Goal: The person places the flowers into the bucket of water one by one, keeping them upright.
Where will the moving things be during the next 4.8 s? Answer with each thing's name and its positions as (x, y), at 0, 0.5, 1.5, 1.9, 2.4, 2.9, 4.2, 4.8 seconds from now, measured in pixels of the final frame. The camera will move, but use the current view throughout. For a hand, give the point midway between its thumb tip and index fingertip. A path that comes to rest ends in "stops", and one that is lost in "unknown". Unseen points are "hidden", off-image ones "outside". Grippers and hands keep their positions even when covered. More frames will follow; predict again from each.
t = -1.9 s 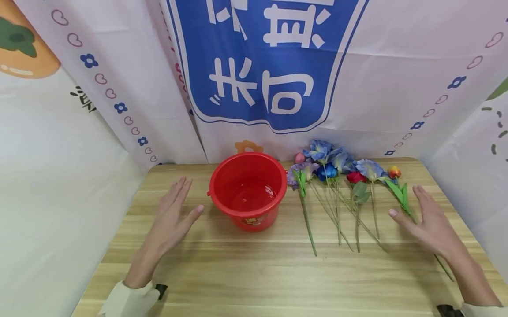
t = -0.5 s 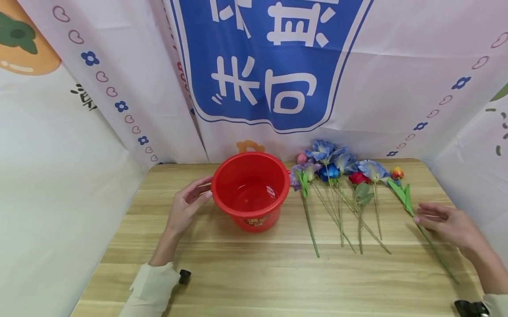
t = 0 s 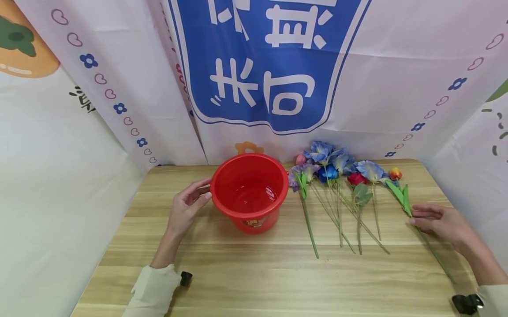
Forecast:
yellow-red tulip: (407, 209) (406, 209) (407, 183) (393, 176) (367, 164) (341, 152) (292, 126) (271, 131)
right hand: (403, 213) (400, 214) (398, 189) (384, 182) (357, 171) (333, 160) (282, 133) (263, 136)

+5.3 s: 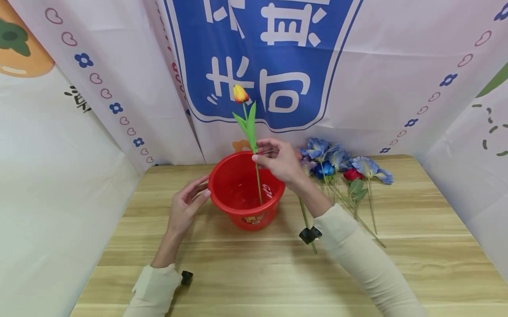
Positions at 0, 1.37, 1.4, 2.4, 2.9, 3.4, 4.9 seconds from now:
yellow-red tulip: (253, 146) (238, 171) stops
pink tulip: (302, 203) (302, 203) (302, 203) (302, 203) (302, 203) (302, 203) (303, 187)
right hand: (247, 151) (238, 160) (240, 159) (322, 164) (321, 170) (307, 180) (296, 189)

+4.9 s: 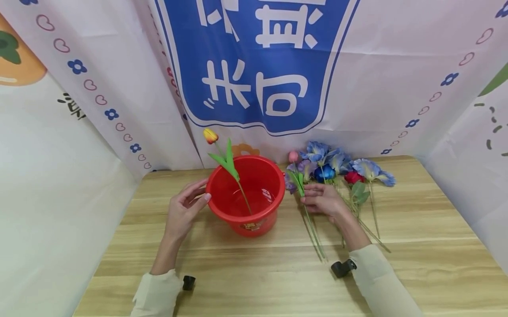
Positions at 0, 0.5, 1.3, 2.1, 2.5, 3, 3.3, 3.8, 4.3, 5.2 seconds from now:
pink tulip: (302, 193) (305, 186) (303, 165) (287, 136) (280, 127) (269, 128) (263, 136) (252, 150) (244, 161) (242, 173)
right hand: (295, 193) (297, 186) (294, 166) (279, 138) (272, 129) (262, 129) (255, 138) (245, 152) (237, 163) (247, 160)

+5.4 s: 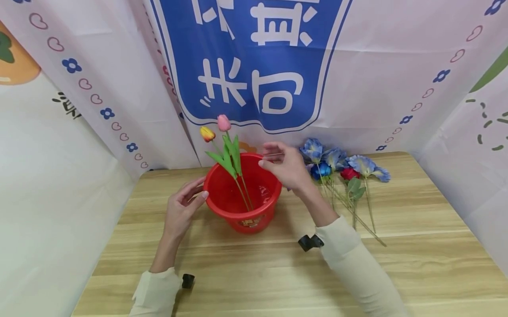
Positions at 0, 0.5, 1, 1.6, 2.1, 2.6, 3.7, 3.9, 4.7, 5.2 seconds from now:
blue iris flower: (312, 150) (312, 150) (312, 150) (312, 150) (312, 150) (313, 149) (325, 130) (325, 125) (303, 115) (284, 95)
right hand: (255, 155) (285, 156) (312, 161) (325, 166) (322, 174) (320, 181) (320, 174) (318, 171) (296, 167) (275, 149)

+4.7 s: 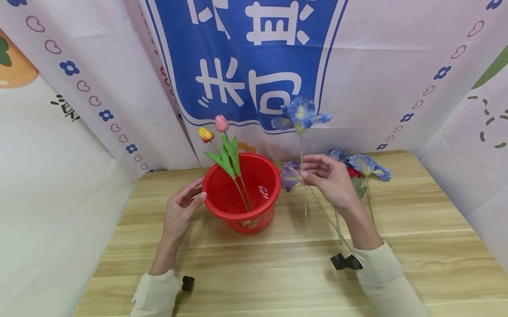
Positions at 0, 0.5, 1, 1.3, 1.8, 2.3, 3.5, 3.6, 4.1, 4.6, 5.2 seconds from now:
blue iris flower: (300, 115) (280, 95) (264, 88) (257, 95) (246, 111) (249, 137) stops
right hand: (295, 167) (273, 149) (257, 142) (249, 146) (243, 157) (245, 160) (301, 161) (304, 162) (311, 171) (311, 178) (309, 187)

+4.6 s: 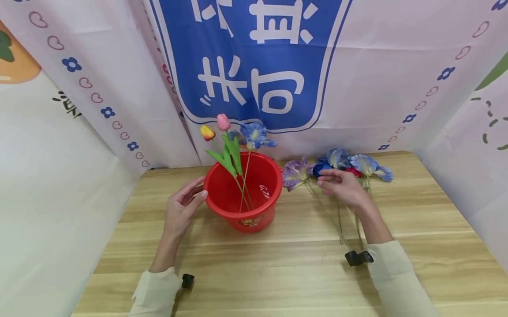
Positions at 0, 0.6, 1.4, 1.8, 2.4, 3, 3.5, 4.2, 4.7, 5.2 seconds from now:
purple iris flower: (297, 173) (296, 174) (296, 171) (297, 163) (308, 145) (321, 132) (313, 116) (296, 85) (268, 64) (220, 83)
right hand: (312, 178) (311, 187) (309, 189) (308, 186) (311, 176) (315, 167) (305, 155) (285, 133) (260, 118) (228, 128)

